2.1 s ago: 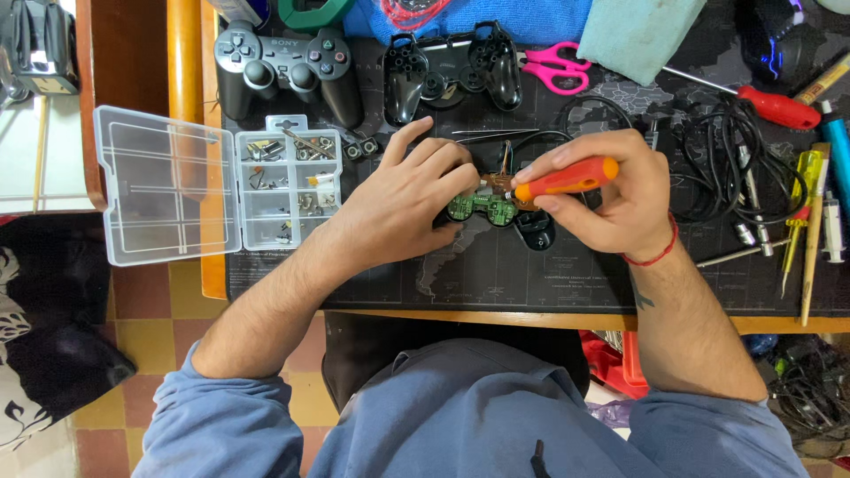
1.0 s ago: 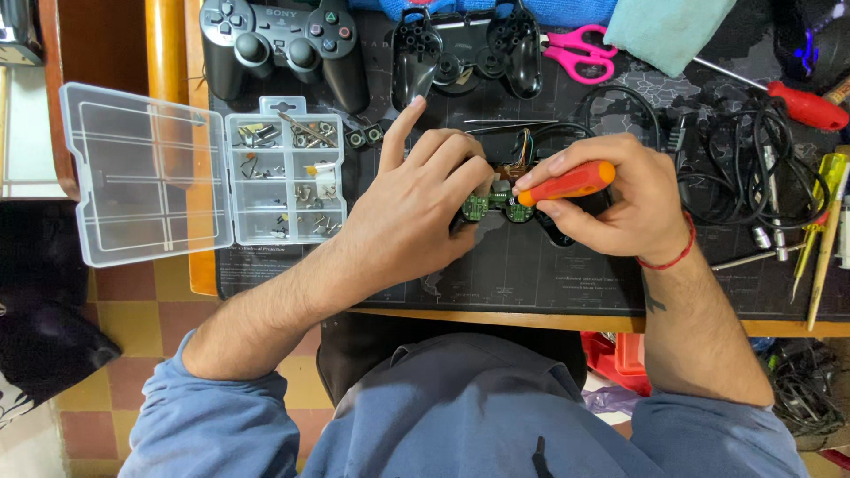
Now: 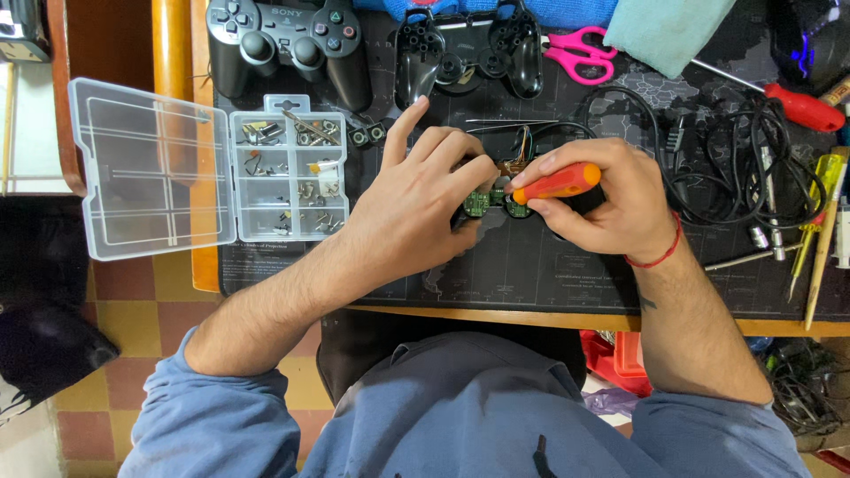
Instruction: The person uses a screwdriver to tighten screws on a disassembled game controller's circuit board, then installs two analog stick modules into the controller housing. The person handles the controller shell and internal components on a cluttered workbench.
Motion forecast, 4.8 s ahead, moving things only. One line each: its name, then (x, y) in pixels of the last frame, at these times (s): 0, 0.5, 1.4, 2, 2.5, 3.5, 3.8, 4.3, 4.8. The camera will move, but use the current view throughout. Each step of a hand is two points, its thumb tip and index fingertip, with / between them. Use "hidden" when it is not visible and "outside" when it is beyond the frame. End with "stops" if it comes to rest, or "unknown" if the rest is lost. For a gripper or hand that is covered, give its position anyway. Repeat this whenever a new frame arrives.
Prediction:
orange-red screwdriver: (554, 185) (547, 185) (533, 199) (530, 196) (530, 187) stops
right hand: (526, 202)/(546, 165) (527, 206)/(552, 150) (508, 214)/(538, 193) (538, 199)/(531, 180) (543, 186)/(538, 170) (526, 197)/(541, 179) (535, 188)/(542, 182) (518, 187)/(538, 178) (516, 197)/(544, 181)

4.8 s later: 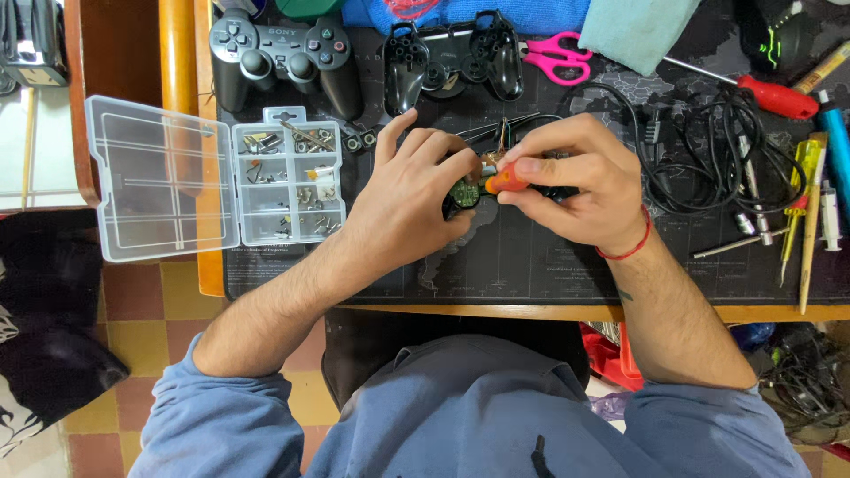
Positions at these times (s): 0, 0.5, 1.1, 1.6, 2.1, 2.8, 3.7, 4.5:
right hand: (499, 188)/(521, 169) (517, 197)/(531, 173) (504, 189)/(530, 175) (504, 204)/(538, 178) (519, 183)/(534, 177) (514, 182)/(522, 174) (507, 190)/(528, 176) (515, 192)/(520, 175)

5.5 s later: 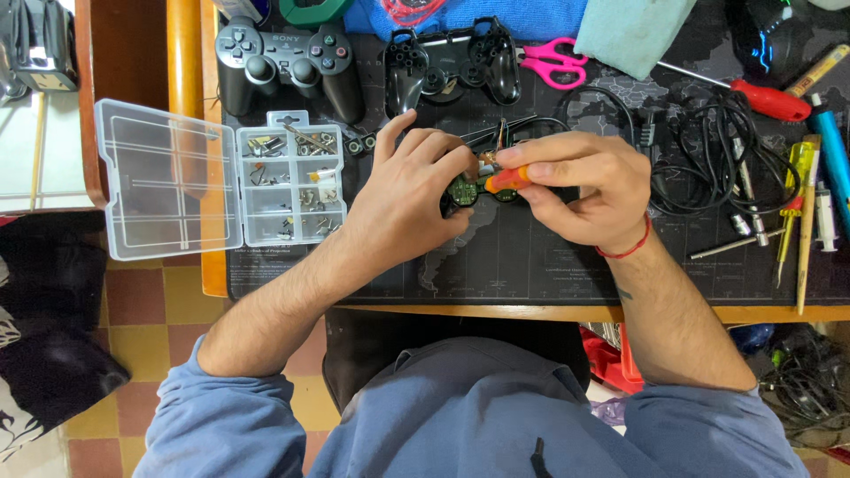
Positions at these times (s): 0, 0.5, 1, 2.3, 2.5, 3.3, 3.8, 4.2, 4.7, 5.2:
orange-red screwdriver: (507, 179) (506, 179) (510, 178) (533, 153) (532, 154) (557, 140) (566, 139) stops
left hand: (460, 207)/(466, 173) (464, 205)/(471, 175) (462, 210)/(469, 177) (462, 221)/(479, 181) (460, 223)/(478, 179) (440, 210)/(463, 175) (458, 205)/(489, 187) (447, 206)/(495, 183) (453, 206)/(499, 180) (449, 209)/(489, 189)
right hand: (519, 184)/(537, 175) (504, 189)/(533, 175) (502, 194)/(532, 172) (535, 154)/(555, 124) (532, 156)/(552, 128) (570, 141)/(588, 111) (575, 140)/(597, 109) stops

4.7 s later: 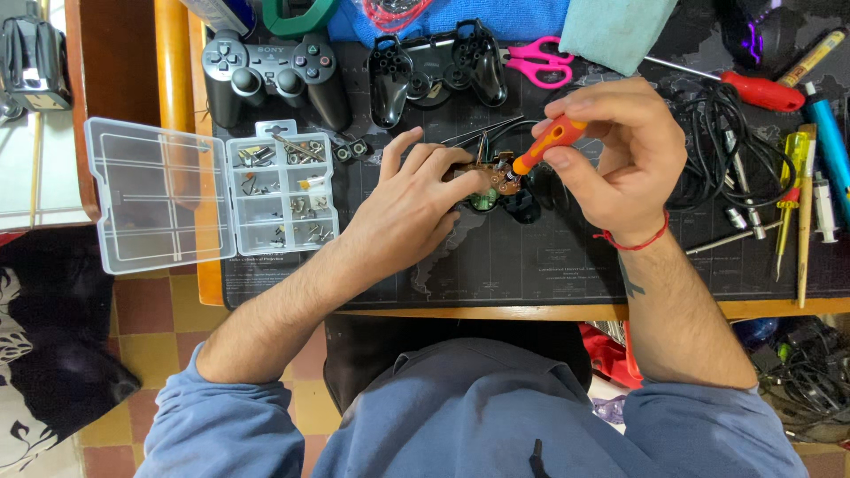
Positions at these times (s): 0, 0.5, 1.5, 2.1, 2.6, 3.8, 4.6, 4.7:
orange-red screwdriver: (547, 141) (548, 140) (555, 132) (527, 141) (477, 179) (281, 210) (285, 218) (287, 217)
left hand: (442, 209)/(485, 183) (438, 212)/(475, 192) (399, 173)/(401, 153) (400, 227)/(385, 201) (411, 233)/(389, 197) (245, 268)/(246, 249) (249, 259)/(245, 241) (250, 255)/(244, 239)
right hand: (552, 143)/(574, 110) (554, 142)/(575, 109) (563, 130)/(587, 95) (535, 150)/(570, 112) (487, 191)/(508, 163) (293, 216)/(278, 188) (299, 224)/(283, 201) (301, 223)/(286, 197)

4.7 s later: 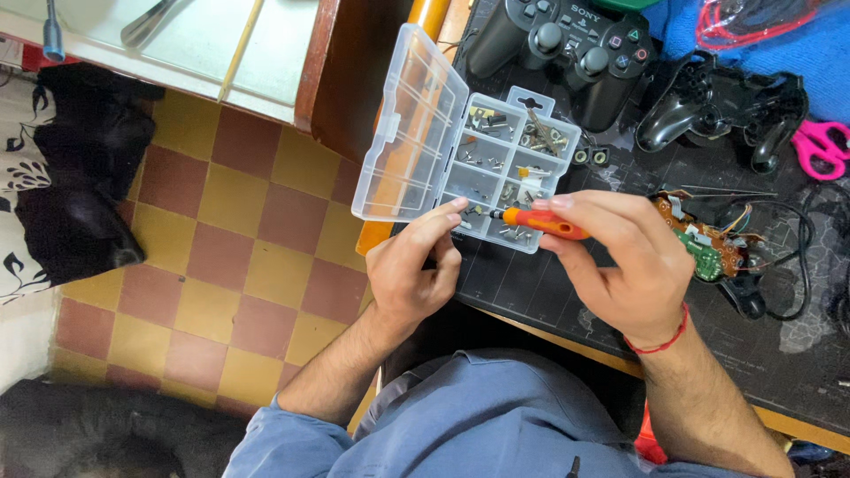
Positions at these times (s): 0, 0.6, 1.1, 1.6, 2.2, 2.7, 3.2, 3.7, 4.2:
orange-red screwdriver: (539, 222) (636, 224) (758, 233) (787, 247) (788, 253) (781, 265) (807, 297) outside (836, 256)
opened controller with exposed circuit board: (693, 244) (693, 244) (693, 244) (693, 244) (693, 244) (693, 244) (693, 244) (696, 251) (655, 238)
tiny screw: hidden (559, 229) (641, 250) (665, 263) (660, 257) (660, 264) (690, 268) hidden hidden
left hand: (442, 231)/(455, 216) (454, 243)/(469, 240) (531, 240)/(547, 235) (634, 269)/(644, 242) (639, 260)/(644, 255) (641, 263)/(647, 260) (658, 256)/(666, 255) (762, 277)/(785, 254) (663, 277)/(706, 257)
right hand: (547, 233)/(560, 204) (650, 229)/(669, 192) (766, 233)/(799, 201) (806, 253)/(835, 215) (809, 259)/(833, 231) (798, 276)/(821, 240) (792, 296)/outside outside (813, 258)/outside

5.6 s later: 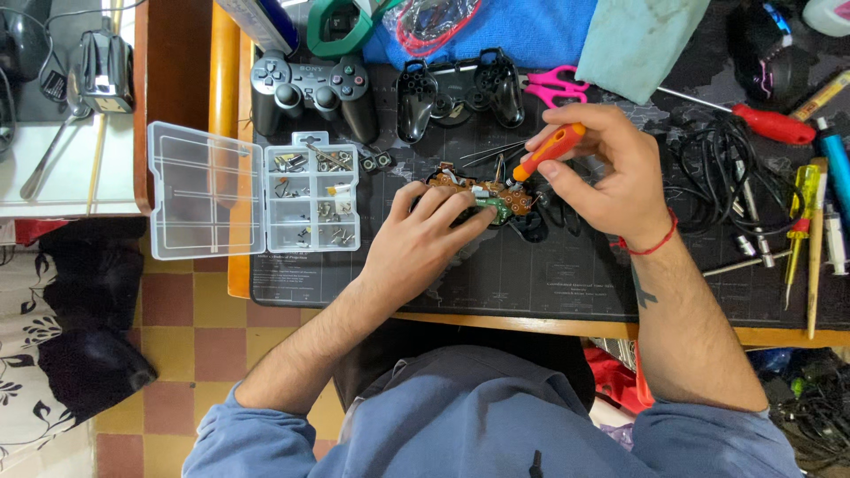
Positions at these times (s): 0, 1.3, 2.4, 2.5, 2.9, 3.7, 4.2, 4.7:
orange-red screwdriver: (547, 151) (558, 149) (562, 151) (562, 151) (565, 149) (562, 153) (532, 155) (385, 221)
left hand: (462, 227)/(492, 210) (484, 214)/(498, 215) (486, 219)/(498, 213) (484, 215)/(498, 212) (481, 217)/(492, 212) (491, 200)/(485, 201) (420, 199)/(427, 196) (274, 223)/(283, 217)
right hand: (541, 159)/(550, 119) (550, 158)/(562, 116) (554, 158)/(566, 116) (553, 157)/(566, 117) (559, 156)/(573, 113) (556, 165)/(574, 120) (521, 166)/(561, 143) (378, 228)/(392, 209)

